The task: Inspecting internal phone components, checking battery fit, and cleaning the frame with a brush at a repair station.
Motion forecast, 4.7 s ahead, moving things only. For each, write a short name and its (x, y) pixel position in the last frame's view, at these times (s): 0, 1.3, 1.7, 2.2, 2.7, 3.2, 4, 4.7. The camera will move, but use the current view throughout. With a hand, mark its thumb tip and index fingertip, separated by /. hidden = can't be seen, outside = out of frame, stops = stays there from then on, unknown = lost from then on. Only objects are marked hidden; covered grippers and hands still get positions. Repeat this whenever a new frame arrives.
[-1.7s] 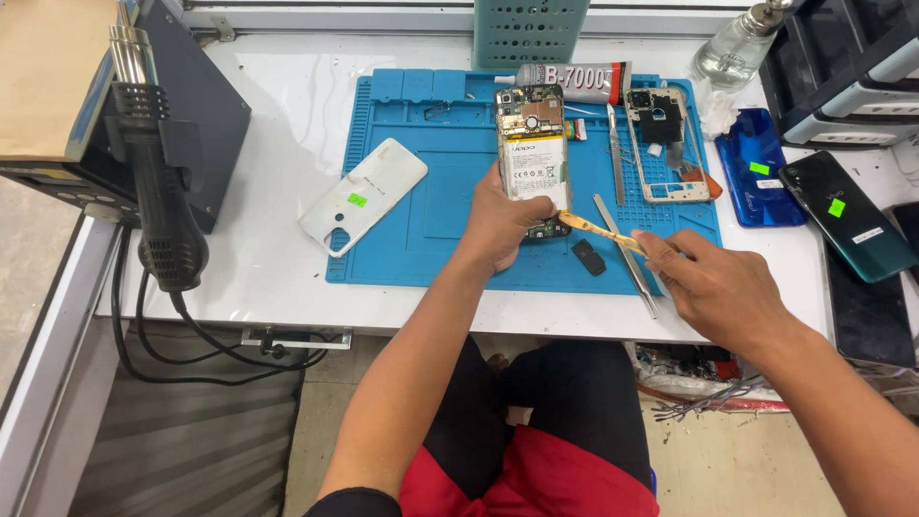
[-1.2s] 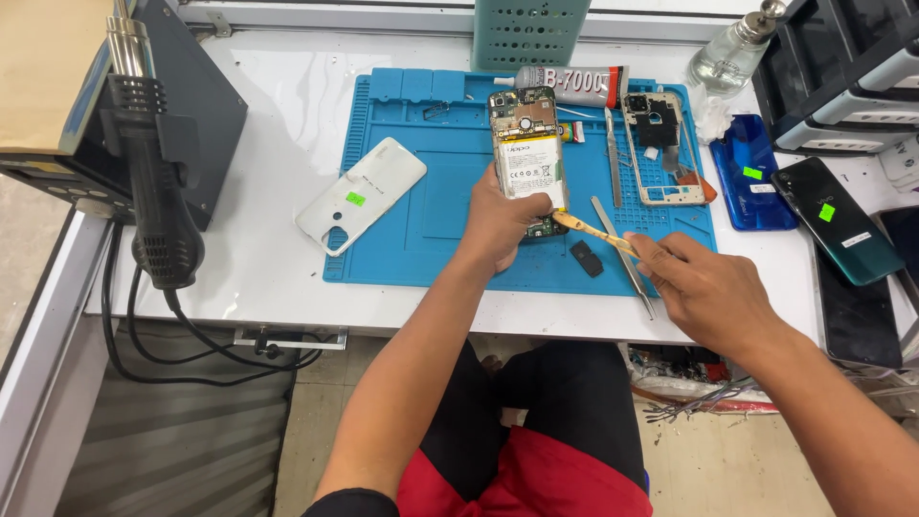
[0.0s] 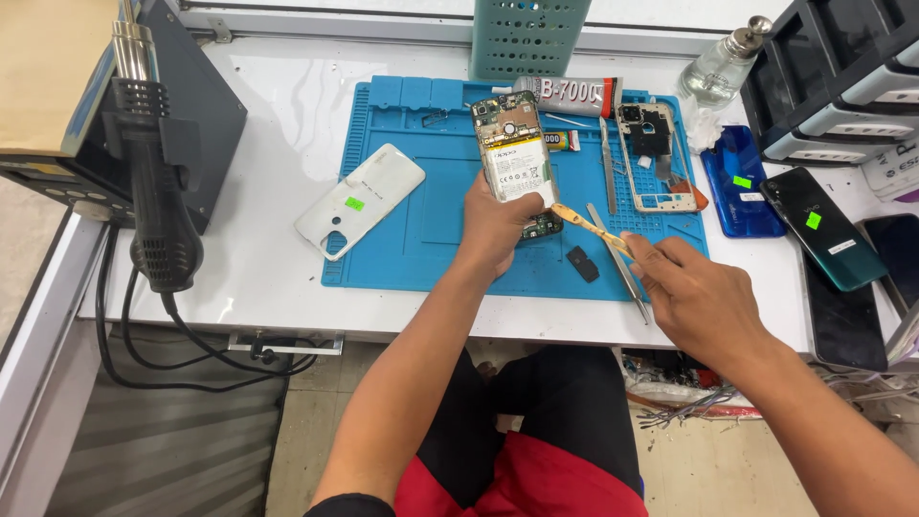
yellow toothbrush: (620, 246) (610, 255) (627, 245) (620, 253) (621, 255) (616, 256) (608, 256) (600, 261)
right hand: (643, 271)/(627, 235) (632, 275)/(611, 249) (642, 267)/(631, 240) (633, 272)/(623, 247) (634, 272)/(626, 246) (633, 277)/(620, 248) (627, 280)/(610, 250) (619, 287)/(602, 256)

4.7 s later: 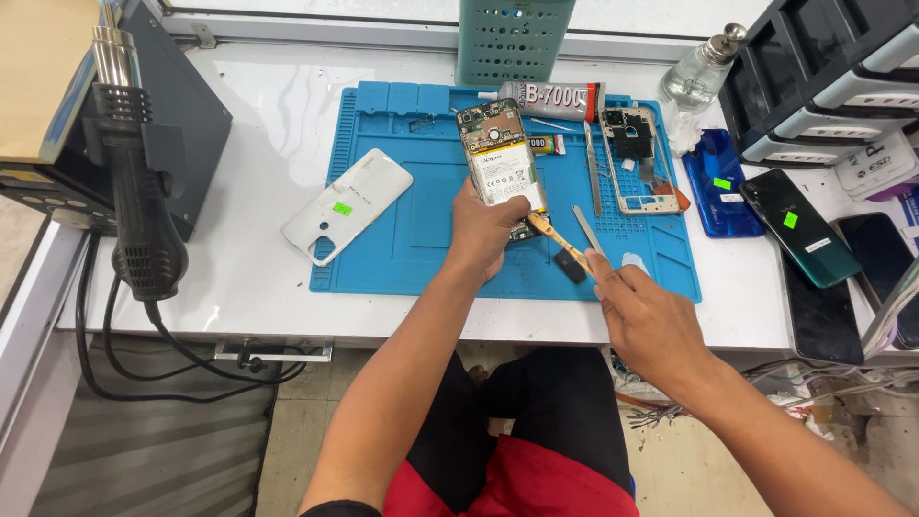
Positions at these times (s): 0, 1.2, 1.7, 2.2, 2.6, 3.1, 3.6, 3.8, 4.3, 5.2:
yellow toothbrush: (586, 263) (586, 270) (600, 263) (592, 272) (597, 269) (707, 248) (686, 267) (672, 259) (665, 253) (658, 259)
right hand: (605, 289)/(588, 258) (601, 290)/(587, 267) (613, 283)/(600, 254) (605, 292)/(591, 268) (610, 292)/(596, 259) (704, 266)/(701, 244) (687, 269)/(687, 263) (667, 261)/(672, 263) (656, 258)/(674, 251) (549, 310)/(546, 288)

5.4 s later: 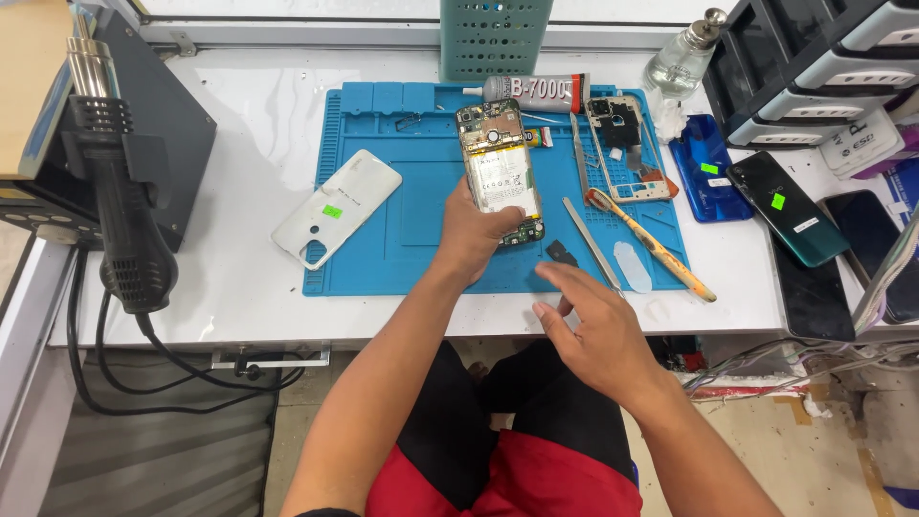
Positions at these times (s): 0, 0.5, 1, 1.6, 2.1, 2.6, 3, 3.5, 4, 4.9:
crumpled white tissue: (669, 121) (669, 121) (668, 114) (564, 219) (527, 217) (524, 219) (564, 212) (523, 230) (557, 226) (534, 242)
right hand: (541, 304)/(536, 274) (634, 198)/(630, 174) (674, 123)/(675, 102) (560, 225)/(567, 211) (532, 233)/(522, 228) (543, 229)/(527, 234) (578, 208)/(564, 205) (542, 238)/(523, 236) (567, 220)/(559, 216) (535, 231)/(540, 227)

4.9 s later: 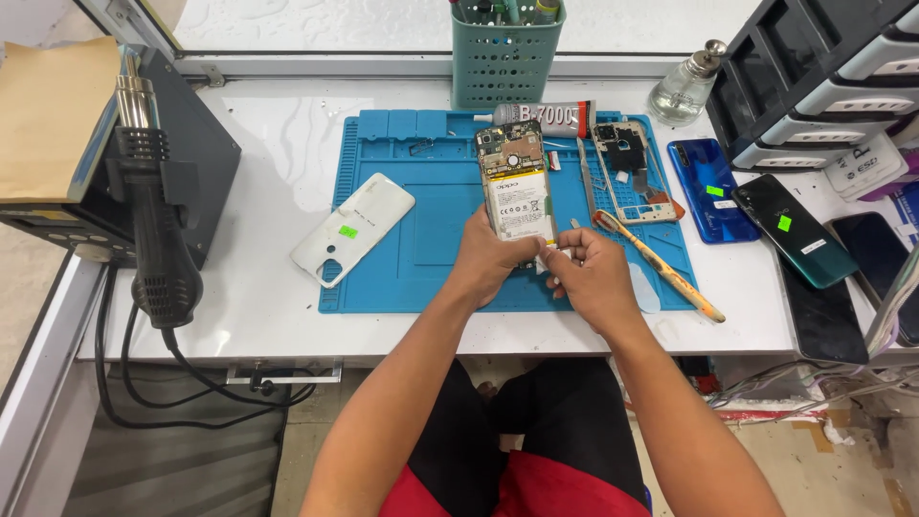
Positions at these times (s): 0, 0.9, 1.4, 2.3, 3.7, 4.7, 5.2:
crumpled white tissue: (543, 263) (543, 263) (542, 261) (561, 254) (674, 236) (670, 251) (670, 251)
left hand: (546, 241)/(525, 209) (540, 239)/(528, 211) (539, 236)/(522, 207) (540, 232)/(522, 206) (542, 239)/(509, 194) (537, 224)/(521, 203) (543, 229)/(527, 202)
right hand: (543, 253)/(548, 249) (543, 251)/(550, 250) (539, 250)/(546, 247) (568, 246)/(574, 245) (692, 239)/(685, 236) (553, 238)/(554, 234) (551, 237)/(557, 238)

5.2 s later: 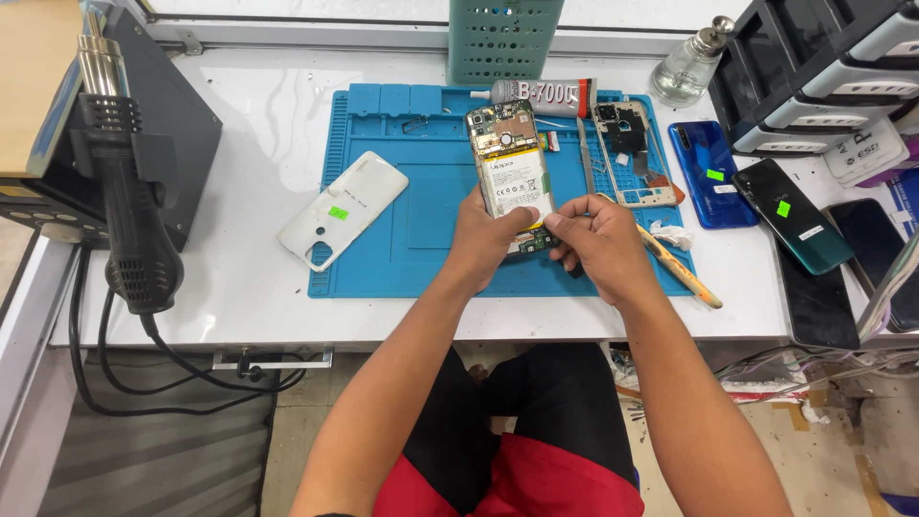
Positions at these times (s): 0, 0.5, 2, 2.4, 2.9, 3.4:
right hand: (552, 220)/(557, 220) (549, 225)/(557, 220) (540, 232)/(547, 227) stops

